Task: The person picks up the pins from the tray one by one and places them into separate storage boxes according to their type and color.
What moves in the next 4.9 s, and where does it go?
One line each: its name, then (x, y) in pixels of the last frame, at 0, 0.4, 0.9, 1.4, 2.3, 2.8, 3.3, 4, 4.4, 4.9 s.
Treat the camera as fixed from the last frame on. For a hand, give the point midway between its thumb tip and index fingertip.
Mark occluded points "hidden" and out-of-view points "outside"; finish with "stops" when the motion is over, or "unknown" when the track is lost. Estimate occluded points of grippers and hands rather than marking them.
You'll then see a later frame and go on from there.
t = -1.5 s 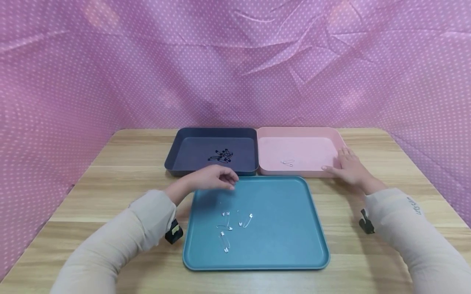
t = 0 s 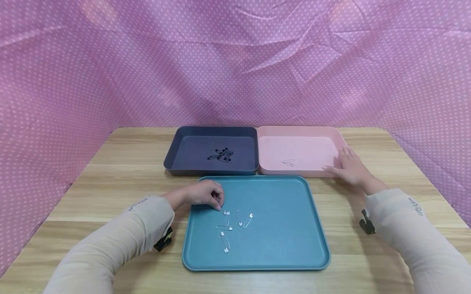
silver safety pin: (223, 210) (222, 205) (236, 190) (263, 171) (291, 152) (297, 156) (293, 158) stops
left hand: (218, 207) (215, 201) (230, 188) (256, 171) (283, 154) (288, 160) (284, 160) (285, 156) (285, 156) (275, 159)

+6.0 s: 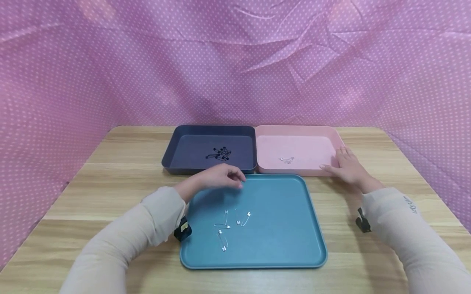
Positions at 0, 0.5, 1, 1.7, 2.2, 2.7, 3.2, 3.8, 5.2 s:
silver safety pin: (226, 217) (226, 217) (226, 217) (226, 217) (226, 218) (240, 193) (266, 169) (284, 158) hidden
left hand: (240, 184) (229, 198) (226, 205) (222, 214) (221, 212) (234, 188) (260, 164) (278, 155) unknown

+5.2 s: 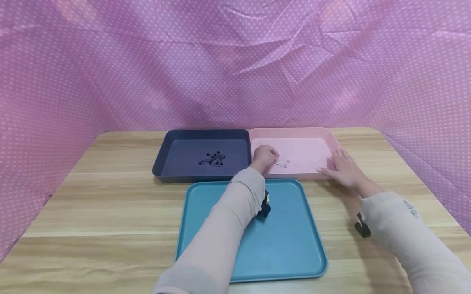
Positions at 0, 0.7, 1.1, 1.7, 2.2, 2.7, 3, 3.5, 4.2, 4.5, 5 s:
silver safety pin: (233, 225) (233, 225) (233, 225) (233, 225) (233, 225) (233, 225) (233, 225) (233, 225) (233, 226) (242, 209) (262, 183)

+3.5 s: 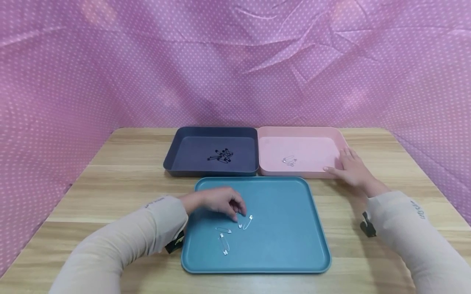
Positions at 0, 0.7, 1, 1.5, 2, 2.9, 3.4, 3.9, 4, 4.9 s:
silver safety pin: (239, 220) (240, 220) (248, 204) (268, 179) (281, 161) (288, 154) (287, 155) hidden hidden hidden
left hand: (238, 217) (234, 216) (242, 203) (262, 178) (274, 160) (280, 153) (279, 153) (278, 153) (280, 153) (276, 156)

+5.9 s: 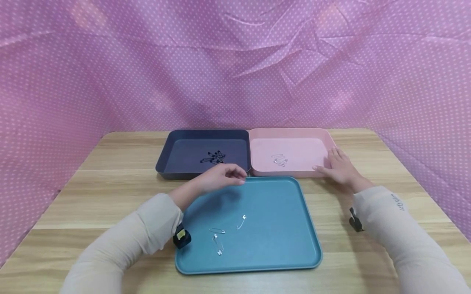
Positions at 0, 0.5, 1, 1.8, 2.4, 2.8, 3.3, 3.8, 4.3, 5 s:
silver safety pin: (217, 231) (217, 231) (217, 231) (217, 231) (218, 230) (218, 230) (219, 226) (226, 199) (245, 172) (270, 157)
left hand: (242, 179) (229, 198) (218, 216) (213, 227) (213, 229) (212, 228) (212, 225) (219, 198) (238, 171) (263, 155)

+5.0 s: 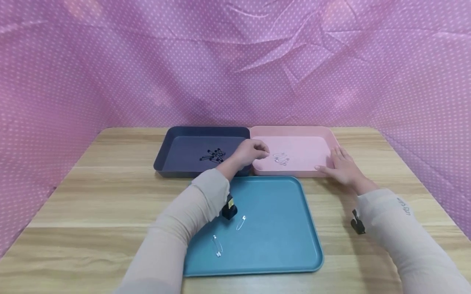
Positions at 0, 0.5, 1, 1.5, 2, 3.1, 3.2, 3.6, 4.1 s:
left hand: (265, 154) (272, 151) (272, 153) (273, 152) (275, 150) (258, 161) (256, 164) (243, 179) (229, 206)

